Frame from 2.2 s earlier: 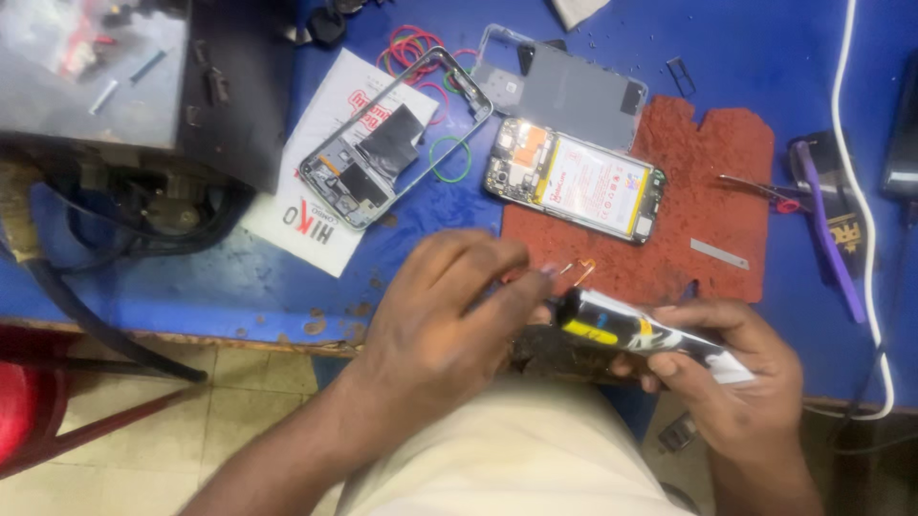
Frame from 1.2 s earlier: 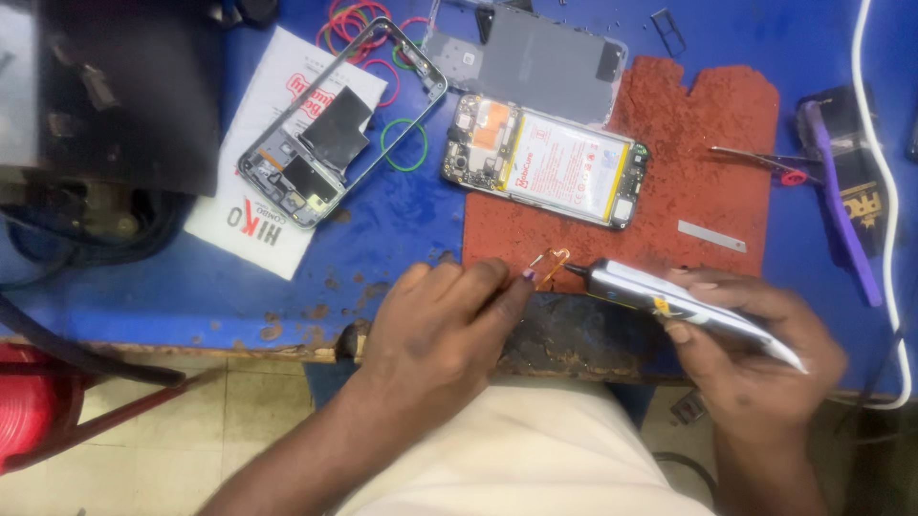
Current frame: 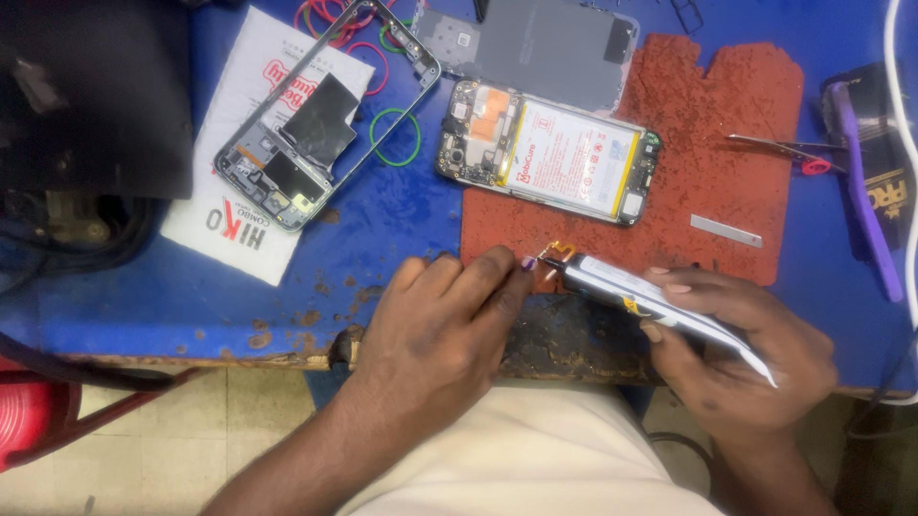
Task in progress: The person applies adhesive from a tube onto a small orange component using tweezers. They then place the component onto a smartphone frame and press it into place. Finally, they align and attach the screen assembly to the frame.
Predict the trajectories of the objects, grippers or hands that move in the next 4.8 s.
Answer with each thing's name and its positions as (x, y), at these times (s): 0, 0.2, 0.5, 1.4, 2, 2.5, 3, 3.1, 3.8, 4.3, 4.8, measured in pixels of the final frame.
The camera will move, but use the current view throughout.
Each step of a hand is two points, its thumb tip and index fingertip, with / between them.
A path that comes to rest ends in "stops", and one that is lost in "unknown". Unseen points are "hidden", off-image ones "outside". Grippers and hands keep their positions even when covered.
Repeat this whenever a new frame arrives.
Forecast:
black and white adhesive tube: (657, 307) (658, 306) (680, 302) (601, 308) (588, 304) stops
left hand: (494, 322)/(524, 266) (495, 323)/(523, 269) (495, 327)/(524, 272) (384, 317)/(395, 293) (417, 323)/(403, 306) (418, 318)/(403, 301) (409, 318)/(398, 304) stops
right hand: (652, 308)/(678, 281) (651, 309)/(679, 284) (673, 311)/(705, 283) (630, 323)/(621, 273) (616, 316)/(606, 283) (616, 315)/(611, 265) (619, 316)/(613, 266) (620, 315)/(614, 265) (615, 308)/(610, 266) stops

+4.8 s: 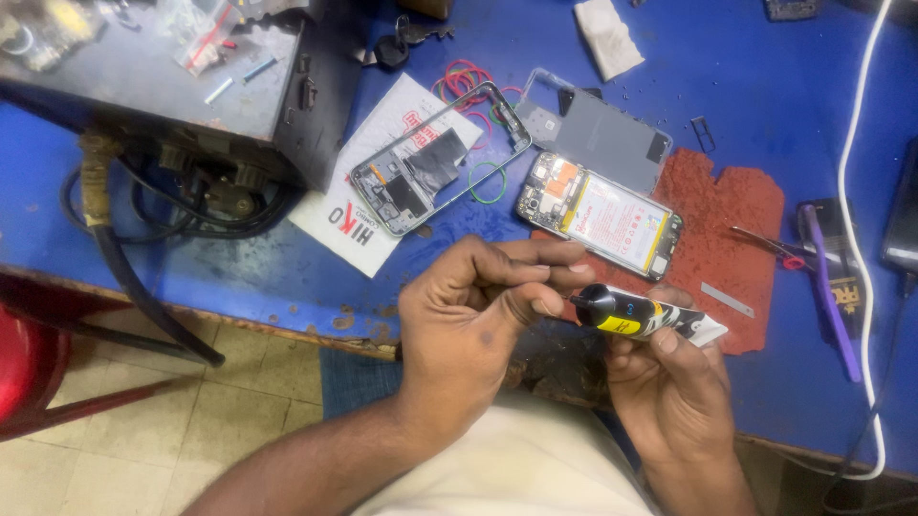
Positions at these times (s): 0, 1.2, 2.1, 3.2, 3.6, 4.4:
black and white adhesive tube: (647, 315) (433, 347) (288, 266) stops
black tube cap: hidden (427, 295) (367, 265) stops
flat metal blade: (729, 300) (729, 300) (729, 300) (719, 299) (712, 306) (624, 324)
left hand: (550, 288)/(533, 284) (473, 397)/(478, 299) (442, 342)/(460, 330) (547, 350)/(575, 308) stops
right hand: (662, 331)/(655, 300) (586, 373)/(578, 307) (788, 310)/(796, 299) (731, 306)/(737, 304) (714, 318)/(728, 310) (636, 340)/(641, 317)

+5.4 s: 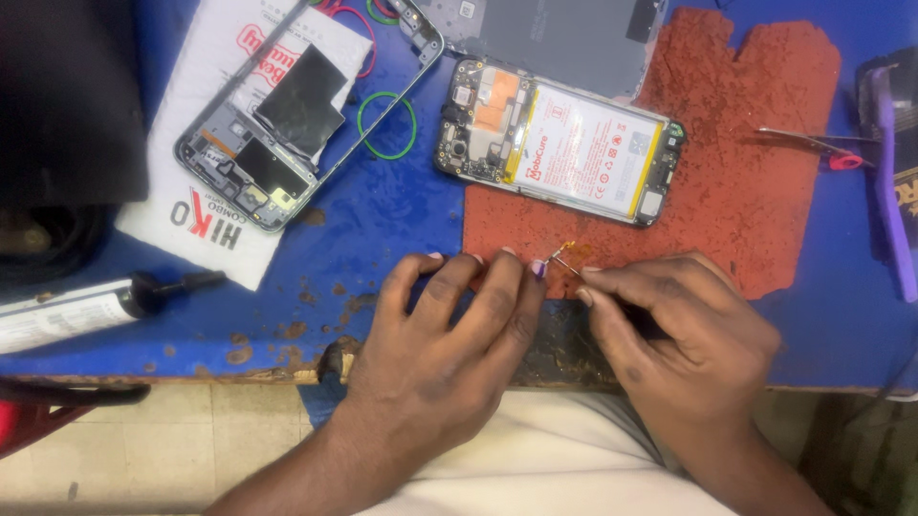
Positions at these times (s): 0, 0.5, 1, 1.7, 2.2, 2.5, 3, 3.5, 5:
flat metal blade: (575, 272) (573, 275) (573, 275) (599, 280) (621, 284) (681, 292) stops
metal tweezers: (828, 140) (828, 140) (828, 140) (828, 140) (828, 140) (828, 140) (809, 137) (915, 147) (655, 183)
left hand: (509, 340)/(526, 275) (510, 339)/(527, 276) (509, 340)/(529, 278) (508, 339)/(527, 276) (505, 337)/(528, 274) (504, 333)/(529, 274) (505, 335)/(524, 273) (505, 338)/(520, 276) (497, 338)/(507, 290)
right hand: (591, 291)/(601, 270) (589, 296)/(595, 271) (589, 296)/(596, 272) (610, 296)/(615, 269) (638, 320)/(633, 278) (699, 314)/(703, 276) (821, 154)/(824, 139) (893, 144)/(867, 150) (574, 170)/(589, 156)

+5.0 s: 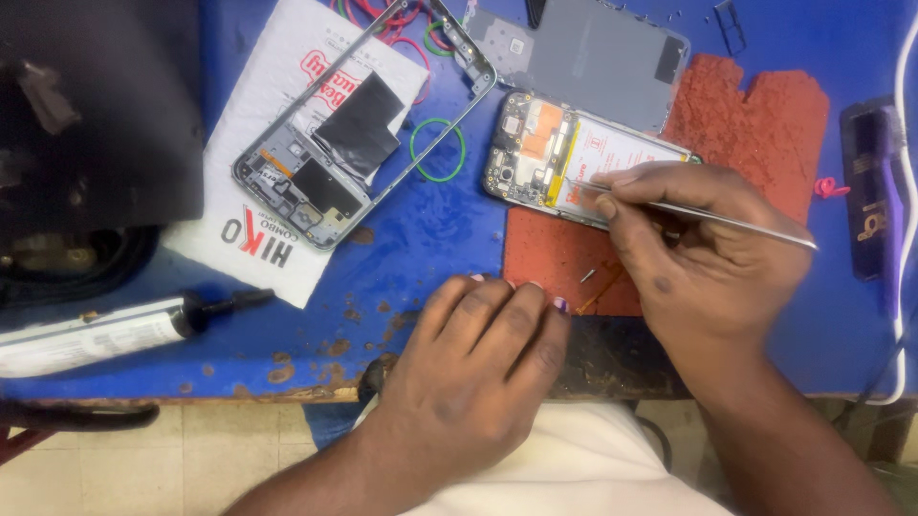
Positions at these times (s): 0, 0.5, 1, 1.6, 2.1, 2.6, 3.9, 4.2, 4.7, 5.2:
metal tweezers: (696, 215) (734, 306) (644, 425) (768, 388) (786, 408) (797, 405) (696, 364) stops
left hand: (539, 355)/(552, 308) (528, 355)/(542, 308) (540, 334)/(540, 311) (562, 323)/(580, 288) (585, 305)/(598, 278) (563, 333)/(595, 282) (560, 337)/(579, 282) stops
right hand: (615, 199)/(634, 187) (640, 252)/(658, 244) (620, 401)/(627, 395) (697, 331)/(718, 339) (691, 351)/(713, 355) (691, 342)/(713, 346) (625, 315)/(635, 316) stops

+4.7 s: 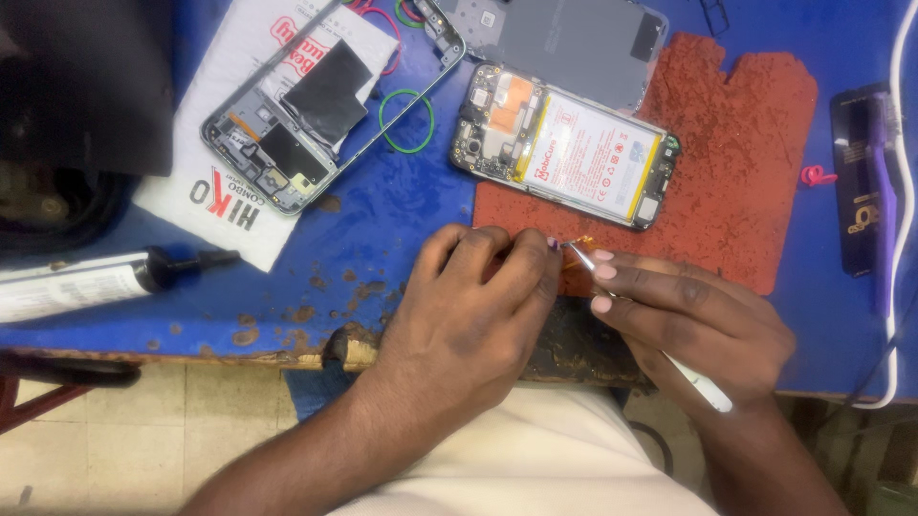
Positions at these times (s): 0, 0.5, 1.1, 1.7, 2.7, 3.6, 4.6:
metal tweezers: (650, 330) (647, 331) (652, 338) (671, 324) (656, 318) (677, 303) (675, 301)
right hand: (591, 294)/(599, 294) (594, 293)/(597, 293) (610, 300)/(608, 306) (618, 295)/(644, 295) (613, 291)/(631, 286) (627, 283)/(660, 279) (625, 283)/(657, 278)

